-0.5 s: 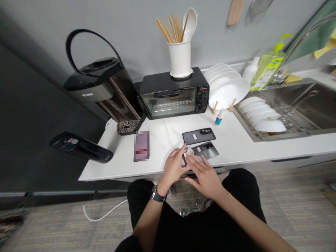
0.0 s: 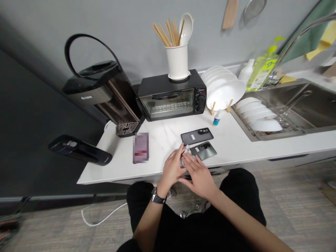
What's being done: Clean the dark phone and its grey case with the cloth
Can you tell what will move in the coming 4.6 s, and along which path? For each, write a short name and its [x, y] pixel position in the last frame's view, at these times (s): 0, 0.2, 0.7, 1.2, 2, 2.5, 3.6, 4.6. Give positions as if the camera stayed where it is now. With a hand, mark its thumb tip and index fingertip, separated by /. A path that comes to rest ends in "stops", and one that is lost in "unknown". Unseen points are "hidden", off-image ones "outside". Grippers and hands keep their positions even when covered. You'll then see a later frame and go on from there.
small white cloth: [186, 152] [206, 149] [187, 152] [185, 158] [208, 146] [202, 147] [188, 152] [190, 151]
right hand: [181, 177]/[183, 156] [199, 168]/[201, 150] [186, 174]/[184, 155] [180, 175]/[180, 155] [205, 160]/[203, 144] [202, 164]/[197, 151] [186, 175]/[182, 158] [192, 169]/[185, 155]

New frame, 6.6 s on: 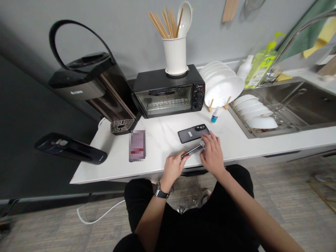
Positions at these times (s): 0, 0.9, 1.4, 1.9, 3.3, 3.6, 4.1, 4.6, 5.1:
small white cloth: [203, 143] [196, 149] [181, 159] [180, 161] [184, 156] [205, 143] stops
right hand: [202, 152]/[198, 137] [200, 158]/[193, 144] [190, 164]/[181, 150] [186, 165]/[178, 152] [191, 161]/[184, 148] [204, 151]/[199, 138] stops

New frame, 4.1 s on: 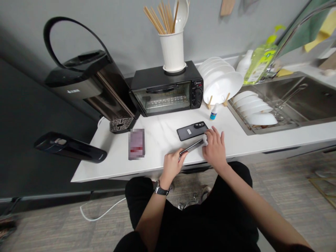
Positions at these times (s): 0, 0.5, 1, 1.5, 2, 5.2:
dark grey phone: [193, 146] [192, 146] [192, 147] [192, 147] [185, 146] hidden
small white cloth: [205, 140] [203, 140] [203, 141] [196, 146] [193, 145] [180, 156]
left hand: [186, 153]/[186, 152] [186, 153]/[185, 153] [186, 153]/[185, 152] [184, 154]/[185, 153] [182, 150]/[182, 149] [190, 147]/[189, 148]
right hand: [203, 147]/[200, 134] [203, 148]/[199, 135] [203, 148]/[200, 134] [198, 152]/[193, 139] [194, 148]/[188, 140] [178, 143]/[181, 145]

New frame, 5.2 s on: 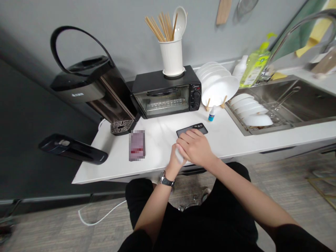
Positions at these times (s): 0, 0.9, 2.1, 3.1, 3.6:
small white cloth: [180, 155] [177, 149] hidden hidden hidden
right hand: [178, 144]/[181, 145] [180, 138]/[182, 141] [177, 146]/[181, 148] [189, 144]/[184, 143] [185, 148]/[182, 147]

